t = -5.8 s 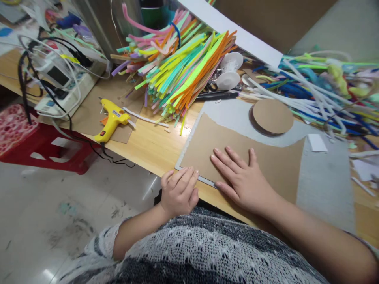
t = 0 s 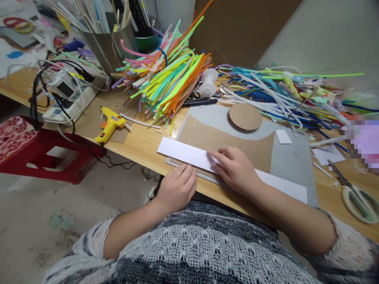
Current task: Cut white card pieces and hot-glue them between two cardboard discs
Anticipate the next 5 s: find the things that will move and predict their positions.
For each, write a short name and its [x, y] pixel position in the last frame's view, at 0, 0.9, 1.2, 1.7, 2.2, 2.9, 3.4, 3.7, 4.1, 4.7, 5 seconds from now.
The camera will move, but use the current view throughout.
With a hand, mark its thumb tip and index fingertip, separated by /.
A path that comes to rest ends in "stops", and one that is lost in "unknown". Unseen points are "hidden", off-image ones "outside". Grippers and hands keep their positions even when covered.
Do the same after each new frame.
long white card strip: [225, 168] [226, 166] [226, 166] [226, 166] [225, 164] [226, 164] [226, 166] [229, 166] [230, 167] [239, 172] [239, 173]
left hand: [195, 181]/[197, 171] [195, 182]/[197, 171] [195, 182]/[197, 171] [194, 179]/[196, 172] [203, 160]/[202, 160] [203, 162]/[204, 158] [199, 166]/[202, 157] [199, 166]/[202, 158] [188, 175]/[196, 167] stops
right hand: [214, 163]/[208, 153] [210, 170]/[202, 162] [210, 169]/[202, 162] [210, 169]/[202, 162] [211, 171]/[203, 160] [282, 194]/[274, 183] [281, 194]/[274, 185] [228, 176]/[218, 165] [209, 168]/[199, 160] [220, 174]/[209, 165] [220, 174]/[209, 165]

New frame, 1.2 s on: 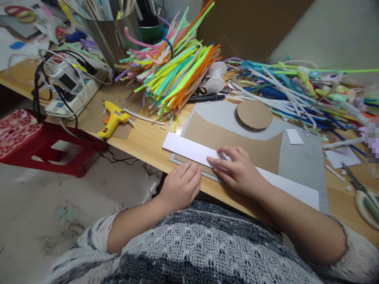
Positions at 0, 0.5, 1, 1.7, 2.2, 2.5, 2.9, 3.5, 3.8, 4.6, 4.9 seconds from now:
long white card strip: [233, 166] [232, 166] [232, 164] [233, 164] [232, 166] [236, 166] [237, 167] [246, 173] stops
left hand: [199, 181]/[202, 170] [199, 179]/[201, 171] [209, 159]/[208, 158] [209, 160]/[209, 157] [204, 165]/[208, 156] [204, 165]/[208, 157] [192, 174]/[201, 166] [191, 175]/[199, 167] [191, 176]/[199, 167] [195, 174]/[200, 165] [197, 173]/[204, 162]
right hand: [216, 169]/[208, 161] [216, 169]/[207, 161] [216, 171]/[208, 159] [291, 197]/[283, 185] [290, 197]/[282, 187] [235, 177]/[224, 164] [214, 167]/[204, 158] [225, 174]/[215, 164] [226, 174]/[215, 165] [226, 173]/[215, 164] [248, 185]/[236, 172]

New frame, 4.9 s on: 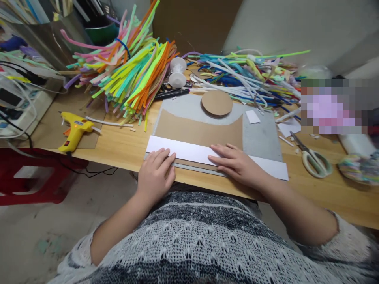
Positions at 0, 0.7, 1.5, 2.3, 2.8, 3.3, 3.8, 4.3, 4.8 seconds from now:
right hand: [219, 168]/[208, 159] [292, 178]/[277, 166] [291, 176]/[279, 166] [291, 177]/[279, 167] [280, 177]/[279, 175] [243, 168]/[236, 156] [243, 167]/[235, 157] [208, 170]/[198, 157] [190, 173]/[176, 155]

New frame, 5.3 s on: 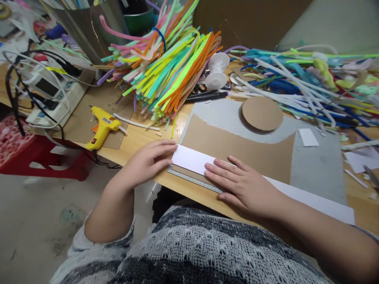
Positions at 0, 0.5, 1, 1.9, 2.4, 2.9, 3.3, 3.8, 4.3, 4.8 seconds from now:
left hand: [169, 159]/[178, 148] [172, 163]/[184, 150] [172, 161]/[184, 150] [171, 159]/[184, 149] [169, 156]/[181, 148] [171, 149]/[181, 146] [195, 163]/[200, 164] [196, 163]/[203, 164] [201, 166]/[202, 163] [220, 173]/[224, 177]

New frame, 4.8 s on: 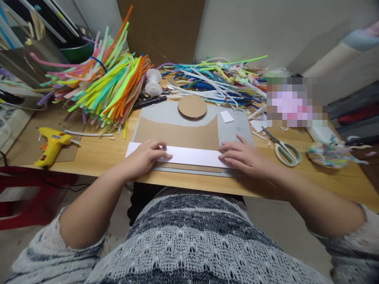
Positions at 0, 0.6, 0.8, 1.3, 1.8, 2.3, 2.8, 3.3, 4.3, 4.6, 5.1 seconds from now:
double-layer cardboard disc: [192, 106] [192, 105] [187, 101] [186, 147] [190, 162] [194, 157] [193, 152] [192, 159] [191, 170] stops
right hand: [226, 160]/[217, 158] [188, 112]/[202, 83] [187, 111]/[196, 74] [191, 151]/[190, 133] [198, 171]/[194, 160] [200, 165]/[200, 153] [199, 160]/[201, 142] [201, 168]/[198, 150] [200, 166]/[193, 156] [201, 169]/[192, 155] [199, 170]/[192, 155]

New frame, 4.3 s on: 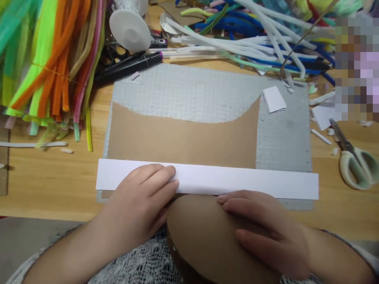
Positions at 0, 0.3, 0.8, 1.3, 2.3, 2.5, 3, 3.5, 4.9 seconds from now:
long white card strip: [207, 180] [207, 180] [207, 178] [206, 179] [206, 190] [209, 189] [210, 188] [211, 185] [206, 179]
double-layer cardboard disc: [218, 243] [217, 240] [216, 240] [216, 239] [226, 199] [224, 201] [219, 210] [220, 208] [216, 239]
left hand: [174, 196]/[179, 191] [169, 194]/[179, 189] [168, 193]/[181, 185] [166, 195]/[182, 185] [171, 195]/[181, 190] [170, 194]/[185, 188] [167, 195]/[179, 192] [166, 195]/[178, 192] [167, 193]/[184, 185]
right hand: [235, 230]/[220, 209] [235, 232]/[219, 207] [233, 237]/[219, 209] [232, 235]/[218, 208] [227, 210]/[251, 188] [227, 210]/[258, 194] [225, 215]/[237, 205] [226, 218]/[225, 199] [232, 269]/[214, 208]

